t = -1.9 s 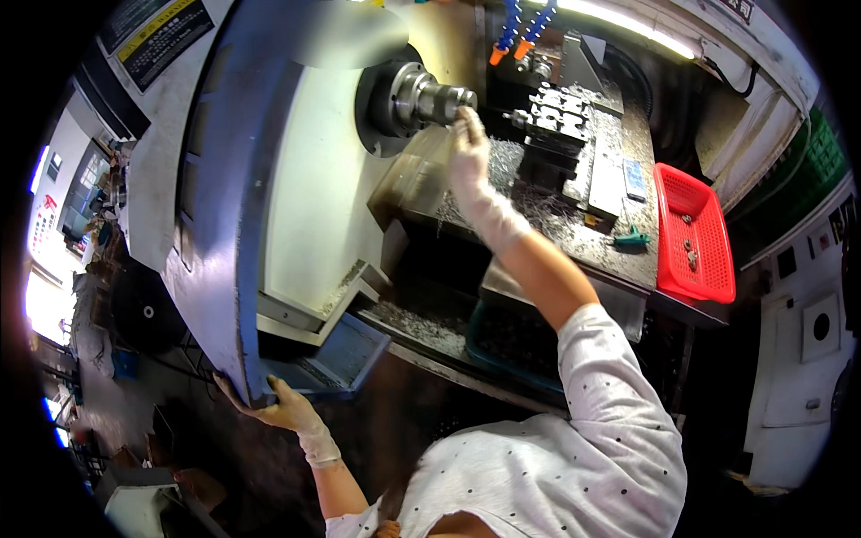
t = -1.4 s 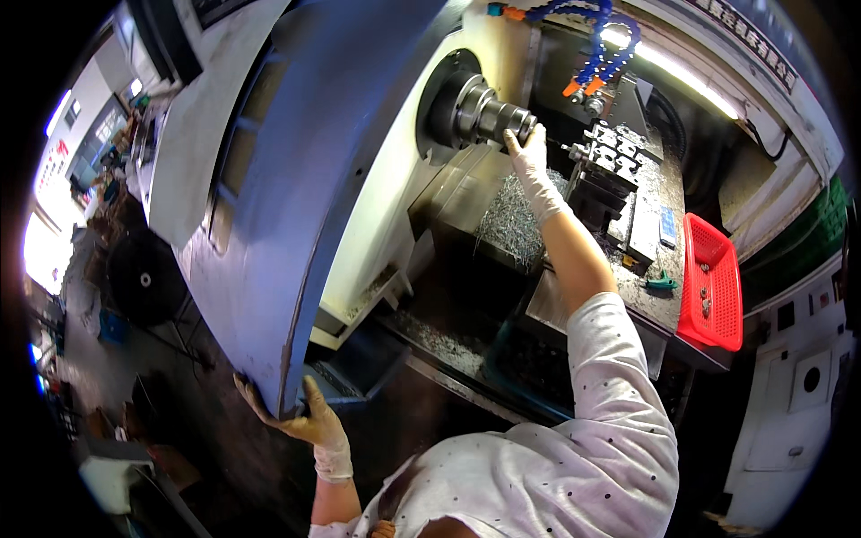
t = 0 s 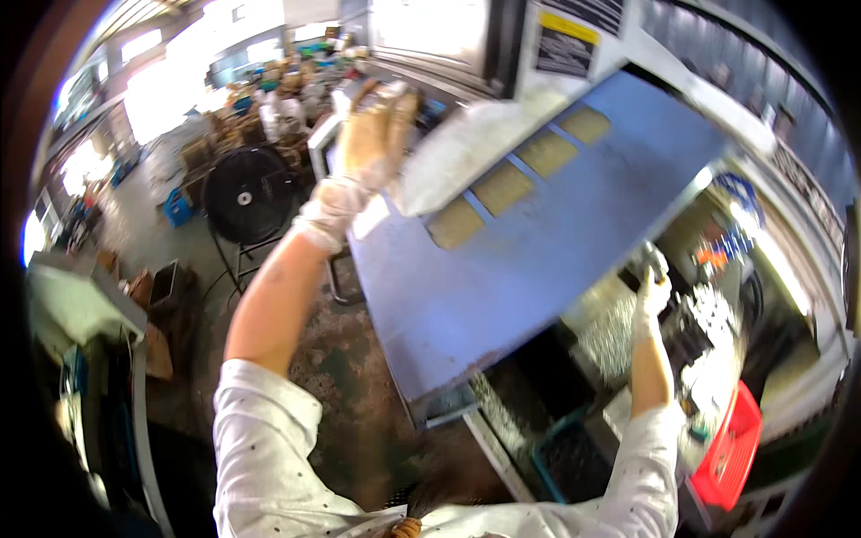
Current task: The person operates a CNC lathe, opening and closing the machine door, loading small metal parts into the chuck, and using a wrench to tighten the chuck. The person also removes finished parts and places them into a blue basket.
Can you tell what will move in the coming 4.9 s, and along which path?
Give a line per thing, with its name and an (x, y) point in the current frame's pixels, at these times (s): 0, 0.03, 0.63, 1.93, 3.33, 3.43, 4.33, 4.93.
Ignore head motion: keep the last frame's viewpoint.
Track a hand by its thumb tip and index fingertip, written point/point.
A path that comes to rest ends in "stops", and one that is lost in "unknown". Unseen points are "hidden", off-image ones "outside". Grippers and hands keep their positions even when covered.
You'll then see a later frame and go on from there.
left hand: (398, 104)/(404, 95) (398, 107)/(403, 94) (352, 502)/(350, 495) unknown
right hand: (646, 256)/(650, 257) (646, 255)/(649, 255) outside unknown

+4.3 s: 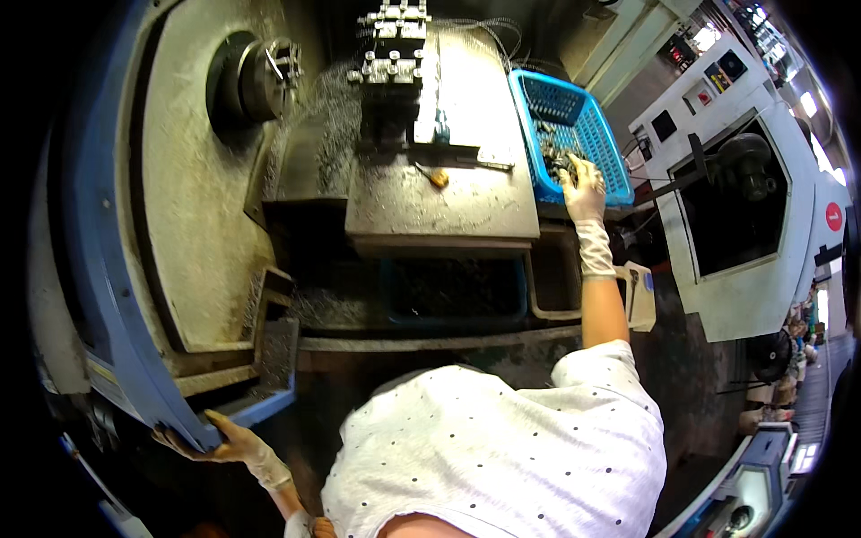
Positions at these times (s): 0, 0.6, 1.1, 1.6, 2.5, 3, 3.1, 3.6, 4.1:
curved metal lever: hidden hidden hidden (323, 78) (306, 73) (282, 51) (282, 54) (298, 50) (280, 68)
left hand: (195, 413)/(164, 434) (200, 414)/(159, 438) (206, 417)/(169, 433) (207, 414)/(173, 432) (218, 423)/(186, 439) (218, 417)/(181, 432) (218, 412)/(180, 426) (229, 418)/(194, 437) (214, 422)/(183, 441)
right hand: (573, 166)/(580, 155) (435, 276)/(436, 272) (423, 280)/(421, 282) (310, 78)/(312, 79) (306, 85)/(305, 88) (288, 54)/(281, 43) (283, 62)/(284, 56) (282, 57)/(299, 53) (268, 68)/(277, 48)

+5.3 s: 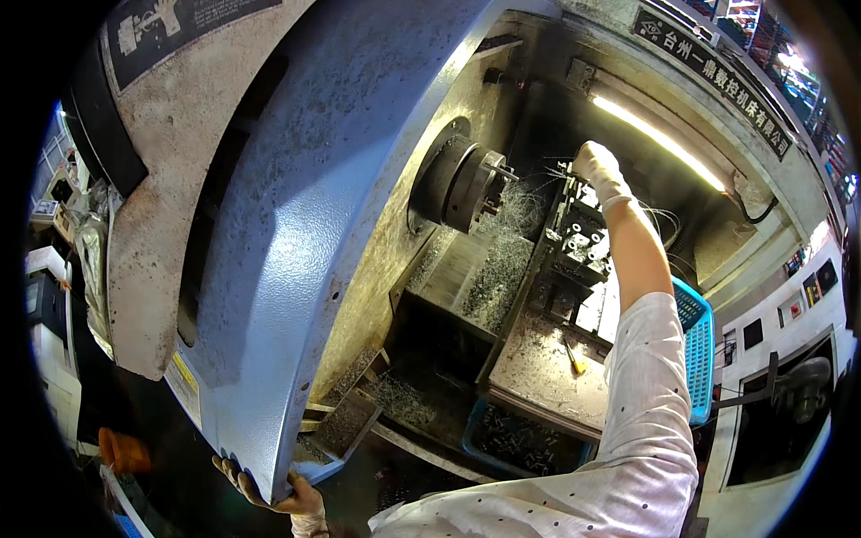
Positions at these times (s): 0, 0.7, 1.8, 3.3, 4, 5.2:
left hand: (269, 472)/(233, 472) (279, 468)/(238, 465) (145, 255)/(98, 211) unknown
right hand: (572, 159)/(577, 157) (579, 169)/(578, 166) (408, 423)/(403, 383) unknown

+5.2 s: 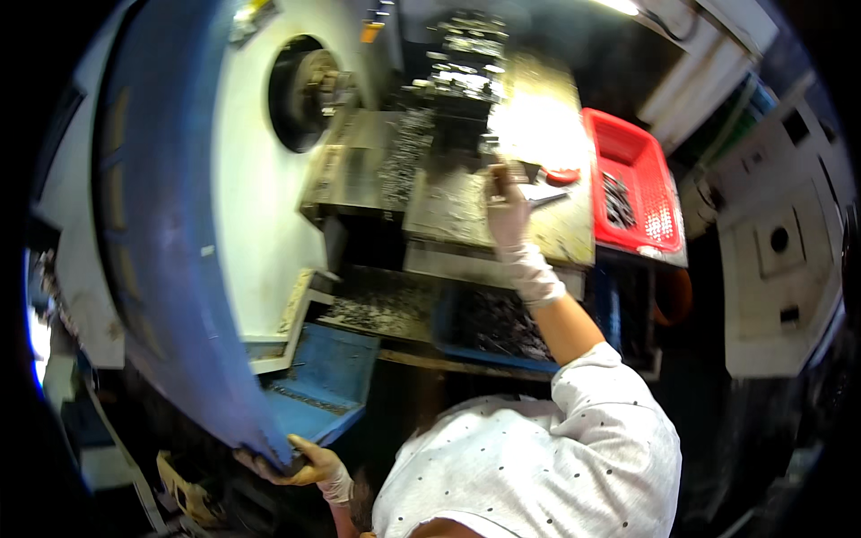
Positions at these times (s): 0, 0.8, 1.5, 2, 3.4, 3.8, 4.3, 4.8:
air blow gun with green trigger: hidden (609, 317) (363, 145) (365, 136) (644, 272) hidden hidden hidden
left hand: (280, 438)/(248, 460) (251, 421)/(215, 441) (290, 418)/(260, 437) (304, 414)/(274, 432) (274, 415)/(242, 442) (256, 423)/(220, 452) (258, 423)/(222, 450) (275, 429)/(243, 457)
right hand: (487, 176)/(495, 155) (613, 335)/(619, 335) (333, 178)/(335, 184) (322, 155)/(324, 157) (608, 268)/(613, 256) (586, 320)/(588, 307) (553, 327)/(550, 321) (491, 330)/(488, 328)

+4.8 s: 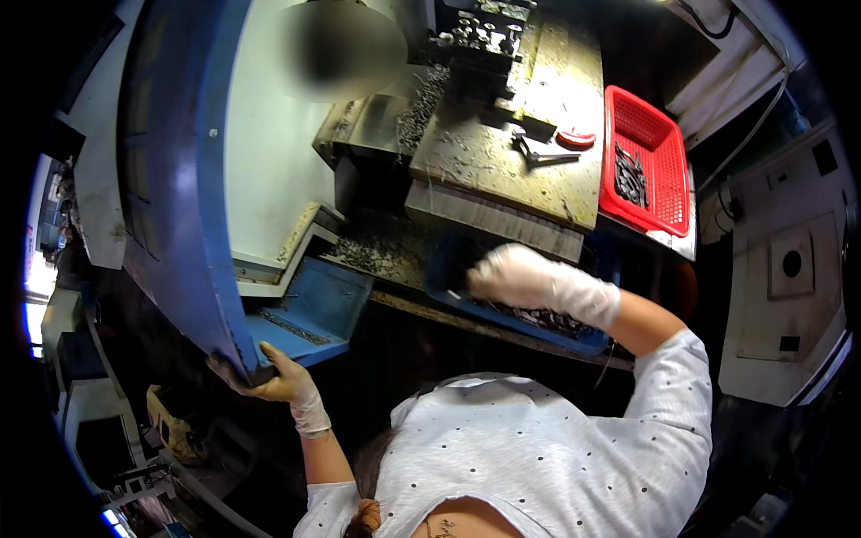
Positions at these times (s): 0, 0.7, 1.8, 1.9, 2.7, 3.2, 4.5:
curved metal lever: (456, 293) (371, 34) hidden hidden hidden (358, 28) hidden
left hand: (254, 343)/(216, 366) (264, 352)/(229, 376) (93, 259)/(76, 249) (85, 242)/(72, 232) (95, 210)/(72, 209) (158, 333)/(136, 327) (202, 430)/(205, 434)
right hand: (487, 280)/(485, 279) (390, 42)/(372, 48) (410, 46)/(423, 39) (410, 46)/(424, 39) (384, 52)/(414, 40) (350, 264)/(343, 240) (291, 273)/(301, 271)

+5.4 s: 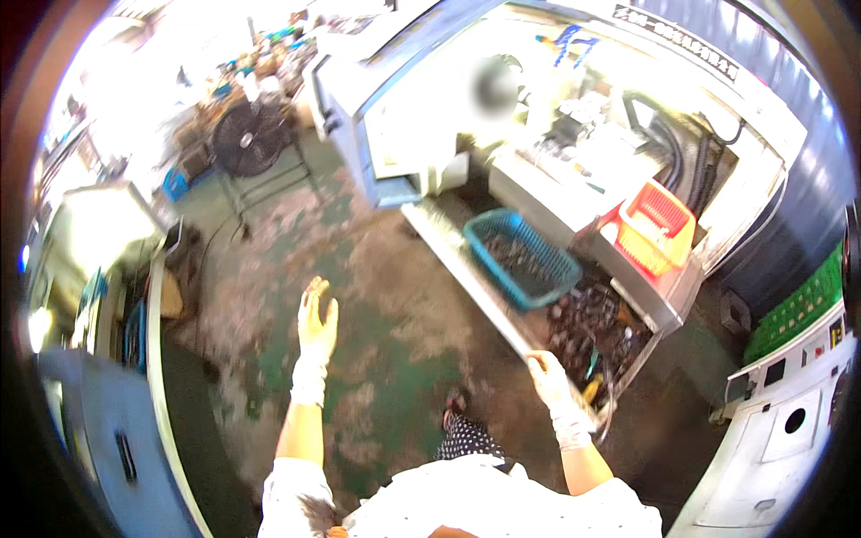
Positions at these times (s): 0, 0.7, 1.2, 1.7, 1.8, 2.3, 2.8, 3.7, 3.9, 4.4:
small metal fitting: hidden (546, 115) (546, 116) (552, 131) (617, 166) hidden hidden hidden hidden hidden
air blow gun with green trigger: (593, 363) hidden hidden hidden hidden (586, 384) (606, 357) (532, 123) (536, 125) (541, 130)
left hand: (331, 306)/(322, 286) (354, 134)/(340, 116) (350, 139)/(341, 122) (345, 134)/(332, 115) (346, 131)/(333, 112) (341, 130)/(329, 110) (344, 135)/(332, 111) (353, 138)/(346, 111) stops
right hand: (530, 360)/(529, 355) (546, 115)/(542, 119) (549, 112)/(547, 119) (546, 144)/(551, 140) (603, 169)/(612, 171) (581, 383)/(611, 387) (590, 357)/(600, 355) (518, 120)/(516, 120) (522, 121)/(522, 121) (523, 125)/(527, 127)

